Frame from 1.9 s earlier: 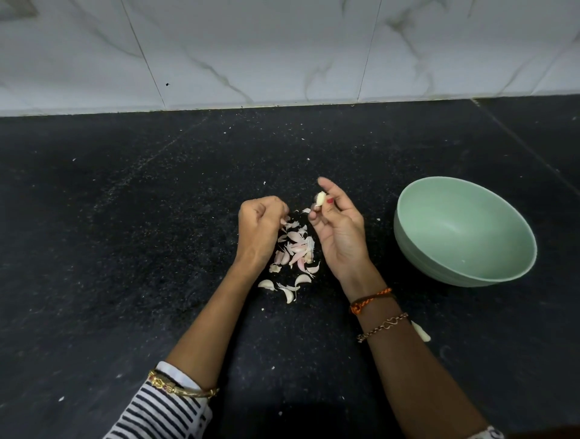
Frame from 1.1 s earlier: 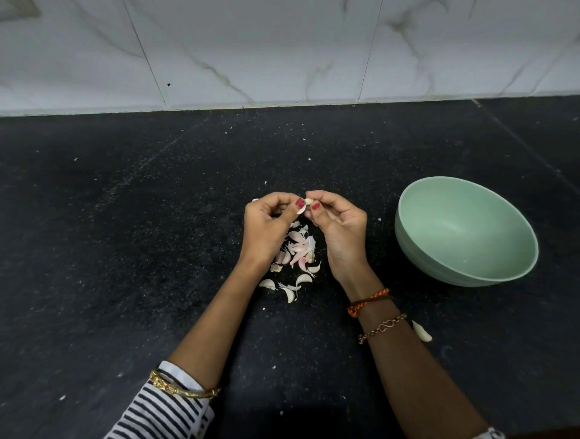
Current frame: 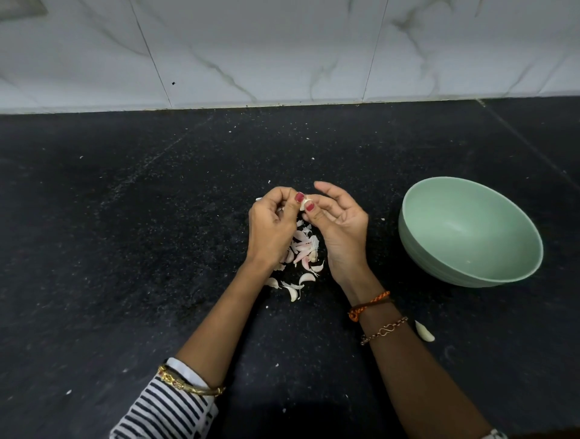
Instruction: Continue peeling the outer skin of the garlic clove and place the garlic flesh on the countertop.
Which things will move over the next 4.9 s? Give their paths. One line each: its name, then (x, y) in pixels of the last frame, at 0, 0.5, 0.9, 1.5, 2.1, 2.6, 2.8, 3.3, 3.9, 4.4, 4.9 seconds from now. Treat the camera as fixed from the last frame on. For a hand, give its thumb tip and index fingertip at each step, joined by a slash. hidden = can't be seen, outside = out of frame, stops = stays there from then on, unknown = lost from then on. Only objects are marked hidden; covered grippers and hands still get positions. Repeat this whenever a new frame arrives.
small plump garlic clove: (304, 204) (310, 205) (320, 198) (310, 204) (319, 202) (321, 211) (348, 236) (423, 307) (406, 310) stops
left hand: (299, 190)/(304, 202) (282, 187)/(281, 217) (286, 203)/(299, 190) (303, 197)/(311, 198) (300, 192)/(306, 206) (269, 213)/(293, 213) (290, 202)/(287, 226) (308, 220)/(315, 212) (299, 213)/(308, 205) (275, 215)/(288, 204) (277, 210)/(285, 201)
right hand: (303, 202)/(313, 181) (309, 202)/(312, 183) (314, 206)/(317, 190) (309, 209)/(313, 195) (314, 206)/(317, 193) (325, 211)/(319, 200) (340, 231)/(329, 222) (420, 303)/(426, 299) (399, 297)/(396, 291) (318, 235)/(312, 219) (295, 227)/(295, 221)

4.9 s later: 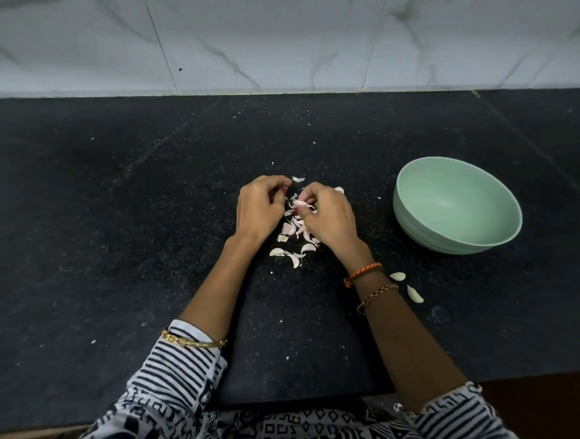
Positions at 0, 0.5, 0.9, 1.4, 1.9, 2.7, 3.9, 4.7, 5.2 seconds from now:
slender garlic clove: (302, 204) (303, 191) (300, 185) (304, 188) (299, 186) (303, 180) (306, 180) (302, 185) (317, 172)
left hand: (280, 188)/(288, 180) (301, 184)/(305, 184) (296, 175)/(299, 182) (300, 177)/(305, 186) (291, 174)/(297, 175) (298, 173)/(300, 175) (298, 177)/(306, 172) (300, 189)/(308, 185) (285, 175)/(290, 189)
right hand: (297, 204)/(297, 199) (301, 189)/(303, 185) (304, 181)/(299, 187) (307, 183)/(300, 189) (306, 188)/(298, 188) (305, 180)/(300, 177) (311, 181)/(304, 175) (316, 185)/(307, 180) (318, 176)/(314, 166)

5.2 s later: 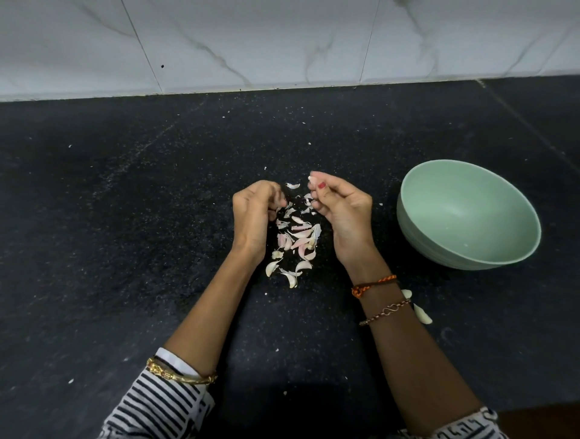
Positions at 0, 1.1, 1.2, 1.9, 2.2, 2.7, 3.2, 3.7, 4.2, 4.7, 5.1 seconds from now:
slender garlic clove: (313, 180) (304, 192) (303, 193) (302, 193) (304, 194) (299, 199) (302, 199) (299, 194) (299, 199) (301, 202) (313, 189)
left hand: (278, 185)/(283, 201) (296, 195)/(301, 194) (296, 196)/(302, 192) (295, 195)/(294, 181) (299, 198)/(295, 185) (296, 203)/(276, 202) (306, 207)/(286, 206) (294, 189)/(297, 189) (294, 191)/(295, 192) (296, 194)/(297, 204) (304, 194)/(302, 202)
right hand: (314, 185)/(310, 174) (308, 191)/(305, 188) (308, 192)/(304, 191) (307, 193)/(303, 189) (309, 193)/(307, 189) (301, 198)/(301, 196) (311, 202)/(302, 202) (302, 193)/(303, 191) (299, 202)/(296, 193) (299, 203)/(299, 197) (308, 195)/(309, 186)

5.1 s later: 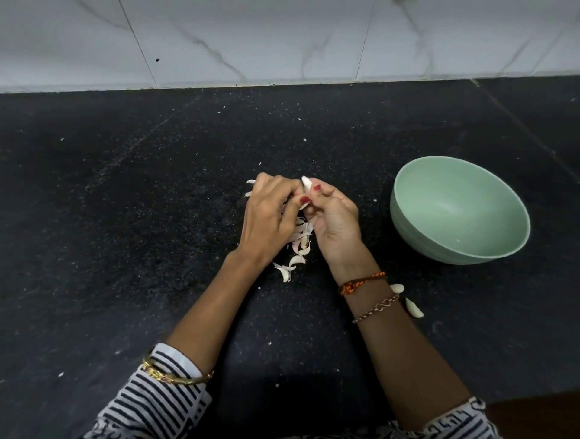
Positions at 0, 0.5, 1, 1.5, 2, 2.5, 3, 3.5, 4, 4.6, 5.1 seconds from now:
slender garlic clove: (307, 184) (301, 185) (294, 190) (294, 195) (304, 184) (301, 193) (300, 197) (301, 184) (301, 194) (296, 199) (302, 186)
left hand: (298, 188)/(296, 197) (282, 180)/(281, 199) (284, 186)/(292, 185) (293, 194)/(295, 191) (274, 184)/(280, 197) (292, 190)/(299, 187) (293, 187)/(296, 196) (290, 189)/(284, 203) (292, 191)/(300, 191) (284, 186)/(289, 195) (292, 183)/(295, 190)
right hand: (302, 190)/(303, 181) (300, 190)/(297, 180) (298, 191)/(291, 184) (299, 191)/(293, 187) (304, 186)/(298, 180) (308, 187)/(302, 183) (299, 187)/(300, 180) (308, 183)/(309, 177) (308, 186)/(304, 180) (291, 190)/(295, 185) (305, 180)/(311, 174)

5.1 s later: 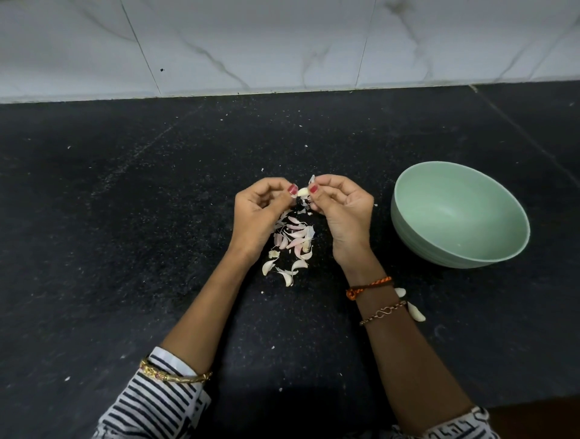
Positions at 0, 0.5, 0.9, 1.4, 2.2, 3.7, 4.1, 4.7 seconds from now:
left hand: (293, 188)/(297, 195) (294, 195)/(294, 183) (292, 197)/(287, 175) (287, 193)/(276, 170) (292, 190)/(280, 171) (282, 181)/(276, 171) (298, 193)/(287, 176) (299, 194)/(294, 183)

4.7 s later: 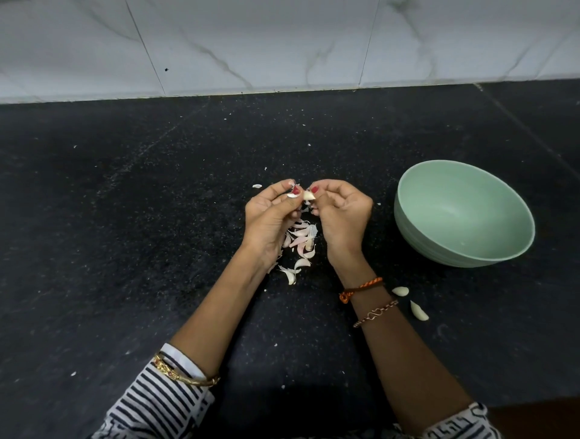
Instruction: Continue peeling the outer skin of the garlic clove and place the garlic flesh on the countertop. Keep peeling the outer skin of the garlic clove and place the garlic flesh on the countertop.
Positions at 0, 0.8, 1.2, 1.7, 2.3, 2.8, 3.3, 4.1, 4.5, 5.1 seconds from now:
slender garlic clove: (308, 196) (279, 183) (299, 192) (314, 184) (387, 264) (415, 293) stops
pink-skinned garlic clove: hidden hidden hidden hidden hidden hidden hidden (290, 218) (291, 195) (297, 193)
left hand: (302, 193)/(297, 182) (274, 180)/(272, 178) (287, 187)/(283, 180) (269, 198)/(285, 183) (298, 206)/(305, 202) (277, 211)/(299, 203) (282, 199)/(293, 195) (276, 193)/(283, 188) (283, 183)/(288, 188) (292, 191)/(298, 188)
right hand: (313, 186)/(312, 185) (313, 195)/(308, 180) (295, 192)/(294, 186) (319, 184)/(317, 173) (384, 263)/(377, 249) (404, 285)/(413, 265) (339, 258)/(324, 241) (300, 208)/(293, 207) (294, 195)/(292, 194) (301, 193)/(296, 186)

